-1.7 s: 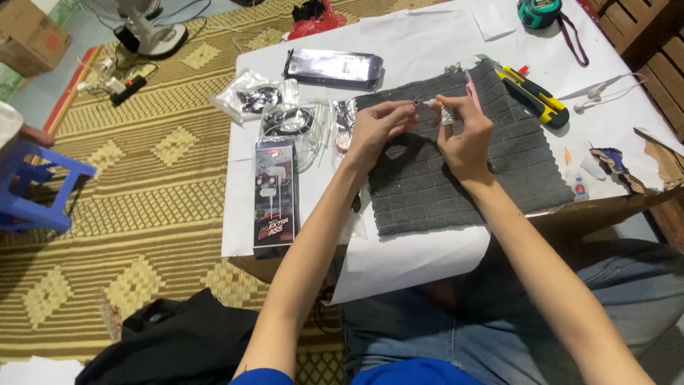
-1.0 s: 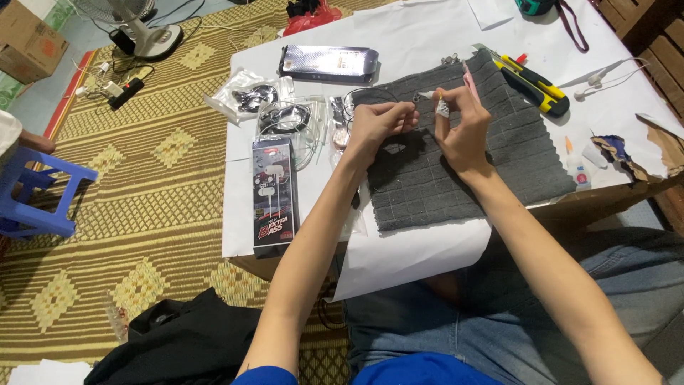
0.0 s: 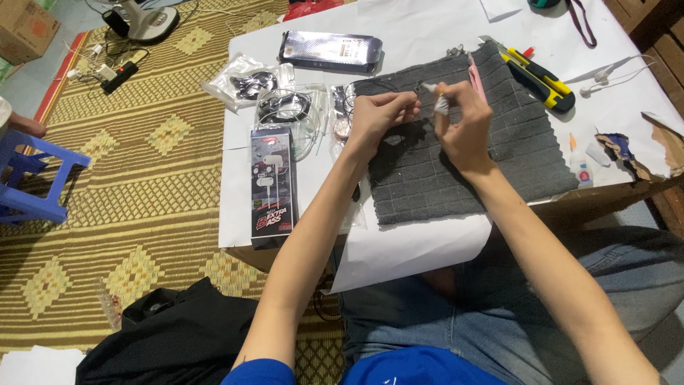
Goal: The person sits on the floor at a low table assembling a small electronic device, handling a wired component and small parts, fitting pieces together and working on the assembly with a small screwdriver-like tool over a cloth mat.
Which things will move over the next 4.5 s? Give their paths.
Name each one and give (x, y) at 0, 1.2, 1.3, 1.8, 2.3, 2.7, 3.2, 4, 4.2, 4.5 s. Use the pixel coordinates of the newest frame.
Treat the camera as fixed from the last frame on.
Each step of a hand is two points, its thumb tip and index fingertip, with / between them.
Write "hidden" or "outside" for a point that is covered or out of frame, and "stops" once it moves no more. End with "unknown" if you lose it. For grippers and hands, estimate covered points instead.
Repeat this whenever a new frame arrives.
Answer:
small glue tube: (441, 98) (432, 101) (435, 99) (428, 105) (427, 106) (429, 102) (494, 72) (558, 48) (550, 55) (550, 55)
black wired earphones: (410, 95) (407, 95) (407, 95) (408, 94) (407, 95) (405, 90) (402, 86) stops
left hand: (416, 98)/(414, 95) (415, 99)/(413, 93) (415, 99)/(414, 93) (413, 97)/(411, 91) (410, 97)/(409, 91) (408, 92)/(405, 88) (404, 84)/(410, 88) (404, 82)/(409, 87) (405, 82)/(409, 86) (404, 80)/(404, 80)
right hand: (434, 89)/(436, 96) (432, 86)/(432, 95) (436, 84)/(435, 91) (427, 92)/(430, 99) (428, 93)/(431, 99) (434, 89)/(435, 92) (510, 64)/(508, 63) (568, 29)/(576, 34) (572, 16)/(575, 24) (454, 59)/(456, 53)

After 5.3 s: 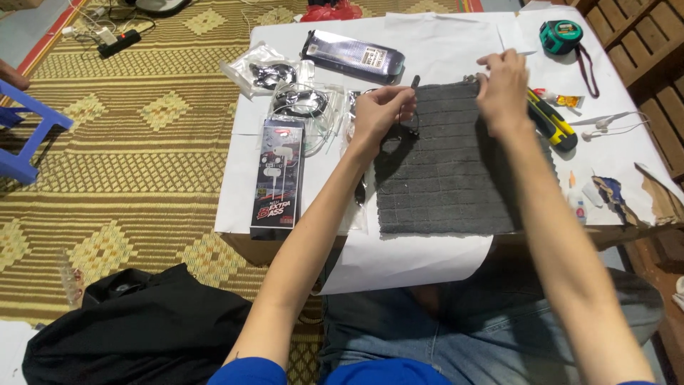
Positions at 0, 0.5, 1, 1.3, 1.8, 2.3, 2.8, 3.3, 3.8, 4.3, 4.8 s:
black wired earphones: (411, 109) (411, 116) (421, 115) (426, 113) (428, 113) (432, 112) stops
small dark earbud shell: (468, 79) (456, 97) (437, 109) (440, 107) (441, 108) (443, 107) (442, 105) (443, 106) hidden hidden hidden
left hand: (414, 92)/(411, 89) (419, 99)/(414, 95) (426, 117)/(422, 109) (429, 116)/(425, 108) (431, 116)/(426, 105) (436, 123)/(432, 105) (436, 114)/(428, 105) stops
right hand: (480, 73)/(480, 66) (445, 100)/(457, 95) (430, 119)/(438, 107) (440, 111)/(442, 102) (440, 114)/(451, 100) (443, 111)/(443, 105) (438, 110)/(444, 101) (442, 110)/(448, 103) (440, 110)/(448, 103) (432, 114)/(441, 100) (436, 115)/(445, 104)

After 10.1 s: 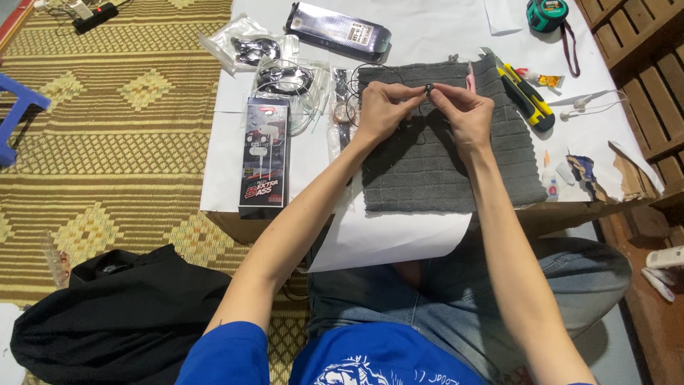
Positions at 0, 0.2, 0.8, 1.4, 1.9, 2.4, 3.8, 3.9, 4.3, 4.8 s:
black wired earphones: (426, 91) (426, 91) (426, 86) (425, 86) (394, 76) (422, 74) (416, 115) (414, 116) (420, 58) (324, 53)
left hand: (424, 98)/(422, 84) (425, 97)/(423, 84) (424, 92)/(422, 78) (425, 92)/(423, 79) (391, 34)/(382, 11) (359, 8)/outside (339, 7)/outside (340, 11)/outside (346, 30)/(336, 16) (318, 55)/(310, 39)
right hand: (427, 89)/(434, 80) (427, 89)/(434, 81) (434, 85)/(437, 79) (430, 85)/(435, 79) (415, 99)/(405, 74) (447, 79)/(454, 74) (432, 149)/(441, 141) (423, 152)/(422, 135) (539, 87)/(534, 77) (669, 57)/(631, 43)

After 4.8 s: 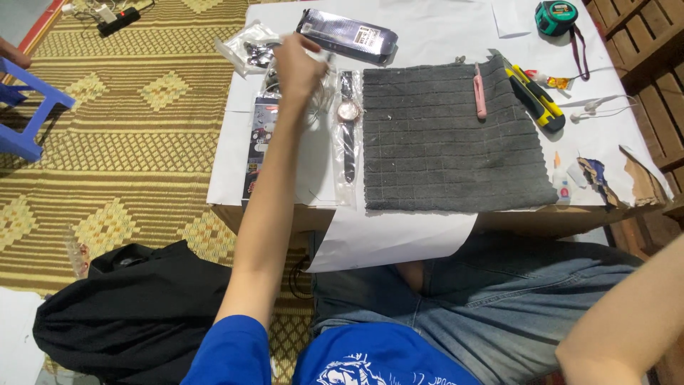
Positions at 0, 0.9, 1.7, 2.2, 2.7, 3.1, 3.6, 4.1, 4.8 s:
black wired earphones: (329, 62) (437, 66) (410, 110) (409, 117) (406, 119) (406, 120) (417, 92) (410, 100) (408, 118)
small dark earbud shell: (461, 60) (461, 60) (461, 60) (461, 60) (462, 57) (473, 48) (468, 57) (462, 65) (453, 76)
left hand: (324, 64)/(317, 49) outside (428, 83)/(422, 75) (420, 78)/(419, 77) (418, 84)/(420, 83) (418, 85)/(420, 83) (464, 79)/(457, 74) (459, 78)/(455, 79) (423, 74)/(420, 68)
right hand: (669, 58)/(632, 46) outside (438, 82)/(433, 72) (435, 85)/(434, 79) (462, 56)/(469, 59) (474, 49)/(478, 46) (474, 55)/(472, 48) (486, 40)/(484, 37) (469, 74)/(469, 78)

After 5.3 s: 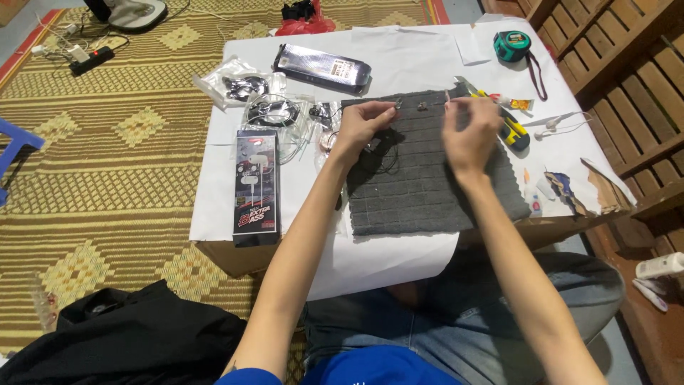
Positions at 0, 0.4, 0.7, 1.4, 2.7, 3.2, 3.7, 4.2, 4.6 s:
small glue tube: (518, 104) (519, 101) (526, 92) (425, 114) (417, 124) (417, 124) (417, 124) (423, 122) (425, 112)
left hand: (396, 110)/(395, 102) (393, 113)/(395, 105) (396, 111)/(397, 104) (394, 105)/(393, 101) (390, 101)/(391, 96) (384, 101)/(383, 97) (391, 106)/(392, 101) stops
right hand: (449, 102)/(452, 103) (507, 106)/(514, 98) (515, 95)/(522, 87) (423, 113)/(423, 108) unknown

